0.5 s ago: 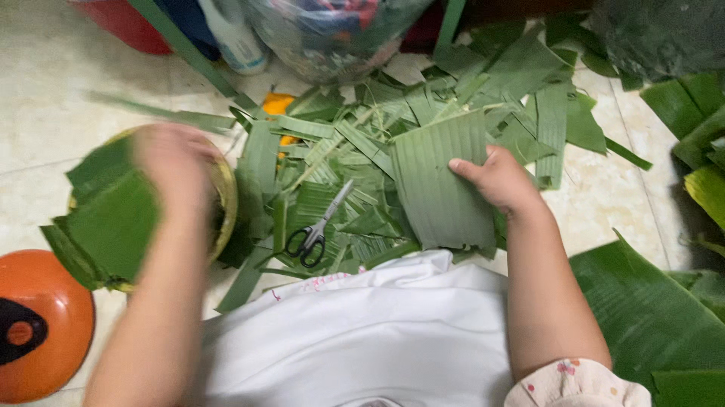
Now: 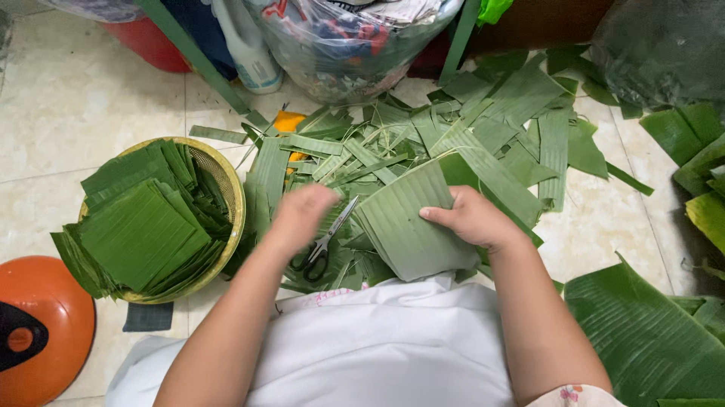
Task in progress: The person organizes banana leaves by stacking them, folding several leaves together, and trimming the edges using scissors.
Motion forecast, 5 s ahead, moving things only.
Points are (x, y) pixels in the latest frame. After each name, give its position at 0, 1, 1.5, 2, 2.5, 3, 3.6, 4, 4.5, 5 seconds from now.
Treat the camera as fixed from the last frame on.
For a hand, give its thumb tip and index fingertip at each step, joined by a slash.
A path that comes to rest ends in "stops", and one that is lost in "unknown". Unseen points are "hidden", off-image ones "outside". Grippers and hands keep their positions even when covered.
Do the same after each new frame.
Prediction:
black-handled scissors: (324, 241) (325, 226) (314, 240) (316, 239) (325, 244) (324, 206) (439, 259) (373, 265) (301, 226) (342, 291)
rectangular banana leaf piece: (415, 222) (413, 216) (401, 223) (399, 218) (386, 232) (385, 228) (351, 190) (363, 214) (381, 209) (411, 164)
left hand: (331, 198)/(338, 202) (312, 265)/(318, 229) (296, 262)/(310, 231) (296, 267)/(312, 238) (320, 267)/(330, 240) (337, 246)/(334, 203) (419, 245)/(426, 235) (365, 292)/(367, 268) (311, 236)/(310, 241) (349, 302)/(353, 298)
right hand: (424, 214)/(421, 210) (424, 213)/(424, 207) (410, 220)/(410, 213) (405, 221)/(405, 216) (395, 234)/(392, 228) (395, 221)/(394, 214) (419, 190)/(410, 197) (407, 210)/(408, 201) (425, 198)/(445, 187) (473, 183)/(472, 178)

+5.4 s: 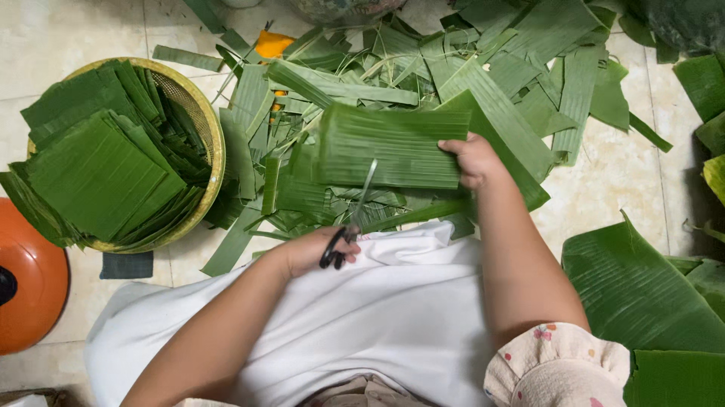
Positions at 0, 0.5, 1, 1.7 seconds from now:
black-handled scissors: (352, 223) (324, 197) (326, 193) (323, 189)
rectangular banana leaf piece: (392, 147) (408, 142) (412, 133) (407, 136)
left hand: (354, 248)/(361, 240) (327, 227)/(330, 203) (333, 227)/(333, 202) (333, 215)/(332, 193)
right hand: (444, 144)/(446, 136) (454, 141)/(456, 126) (458, 137)/(461, 120) (454, 134)/(456, 119)

